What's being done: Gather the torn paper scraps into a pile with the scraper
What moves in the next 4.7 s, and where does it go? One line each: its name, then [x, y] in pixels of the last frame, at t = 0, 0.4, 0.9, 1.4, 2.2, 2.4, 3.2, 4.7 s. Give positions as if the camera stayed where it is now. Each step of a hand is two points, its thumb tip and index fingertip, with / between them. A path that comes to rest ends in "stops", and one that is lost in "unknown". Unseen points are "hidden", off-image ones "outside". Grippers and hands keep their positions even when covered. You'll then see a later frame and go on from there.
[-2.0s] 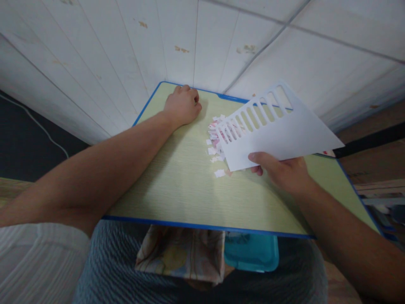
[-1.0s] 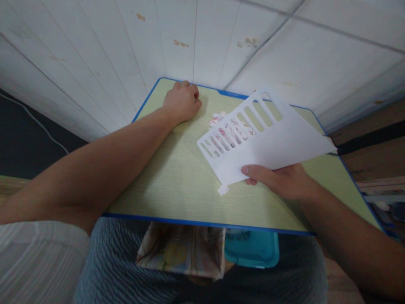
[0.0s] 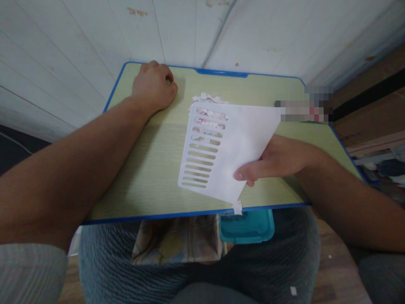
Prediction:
white slotted plastic scraper: [227, 149] [227, 151] [304, 64] [264, 95] [258, 102] [252, 109] [261, 96] [221, 148]
white paper scrap: hidden hidden [232, 146] [229, 149] [225, 161] [223, 169] [221, 176] [221, 176]
tan paper scrap: hidden hidden [219, 143] [219, 143] hidden hidden [215, 145] [199, 211]
right hand: [236, 180]/[238, 178] [238, 181]/[241, 178] [252, 104]/[268, 118] [240, 128]/[249, 132] [236, 137]/[247, 140] [232, 145]/[241, 148] [233, 128]/[241, 138] [210, 188]/[228, 202]

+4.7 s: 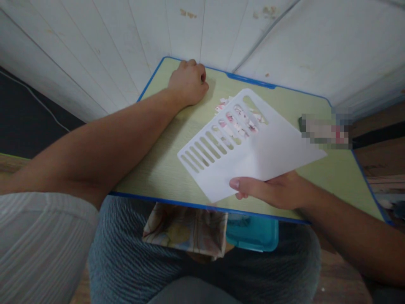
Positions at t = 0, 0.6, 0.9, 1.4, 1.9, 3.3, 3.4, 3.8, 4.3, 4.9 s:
white slotted plastic scraper: [246, 149] [268, 133] [244, 153] [290, 109] [271, 121] [282, 118] [291, 114] [323, 100] [302, 108] [271, 120]
right hand: [228, 185]/[243, 201] [231, 168]/[244, 183] [223, 192]/[233, 206] [248, 139]/[255, 156] [235, 152]/[249, 168] [236, 161]/[248, 172] unknown

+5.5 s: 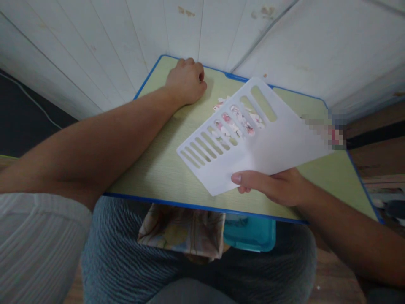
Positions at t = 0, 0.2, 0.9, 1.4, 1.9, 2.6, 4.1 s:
white slotted plastic scraper: [249, 142] [254, 136] [247, 147] [310, 98] [292, 107] [265, 124] [257, 133]
right hand: [231, 177]/[244, 191] [230, 172]/[244, 186] [228, 182]/[243, 197] [253, 124]/[255, 142] [247, 133]/[253, 149] [249, 156]/[261, 159] [243, 168]/[259, 172]

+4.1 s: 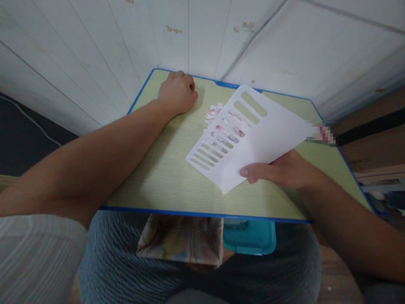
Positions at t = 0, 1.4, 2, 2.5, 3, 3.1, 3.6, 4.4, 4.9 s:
white slotted plastic scraper: [247, 139] [241, 157] [243, 150] [264, 119] [243, 137] [242, 138] [246, 134] [224, 163] [216, 173]
right hand: [237, 173]/[252, 176] [243, 188]/[255, 186] [246, 183]/[257, 184] [232, 153]/[247, 161] [232, 164]/[239, 164] [233, 165]/[236, 163] [242, 161]/[241, 145] [227, 187]/[226, 182] [227, 203]/[229, 200]

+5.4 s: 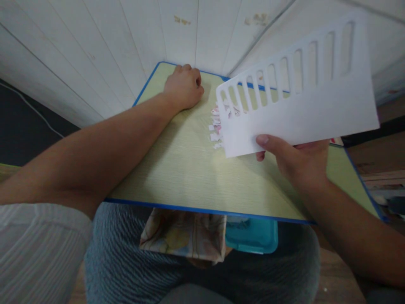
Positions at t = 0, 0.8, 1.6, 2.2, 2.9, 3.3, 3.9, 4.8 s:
white slotted plastic scraper: [299, 98] [274, 115] [280, 111] [309, 98] [283, 116] [280, 119] [264, 128] [247, 143]
white paper scrap: hidden hidden [222, 165] [222, 165] [222, 165] [222, 168] [234, 184] [246, 201]
right hand: [248, 137]/[263, 145] [235, 145]/[249, 160] [242, 133]/[250, 151] [258, 120]/[260, 145] [244, 142]/[258, 157] [241, 148]/[256, 164] [242, 160]/[254, 165] [242, 172]/[248, 173]

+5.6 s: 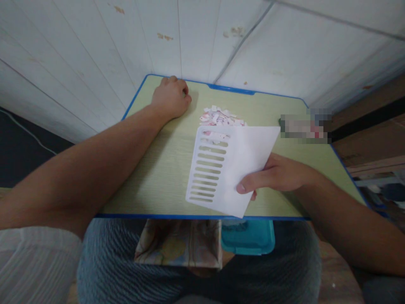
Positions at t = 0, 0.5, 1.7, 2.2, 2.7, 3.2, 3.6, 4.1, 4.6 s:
white slotted plastic scraper: [230, 165] [277, 105] [269, 109] [262, 113] [261, 115] [263, 112] [249, 121] [244, 124] [255, 120]
right hand: [236, 193]/[232, 189] [240, 131]/[250, 148] [247, 130]/[253, 138] [241, 132]/[247, 140] [237, 135]/[246, 145] [236, 133]/[245, 145] [228, 142]/[238, 156] [227, 147]/[237, 159] [234, 146]/[243, 152]

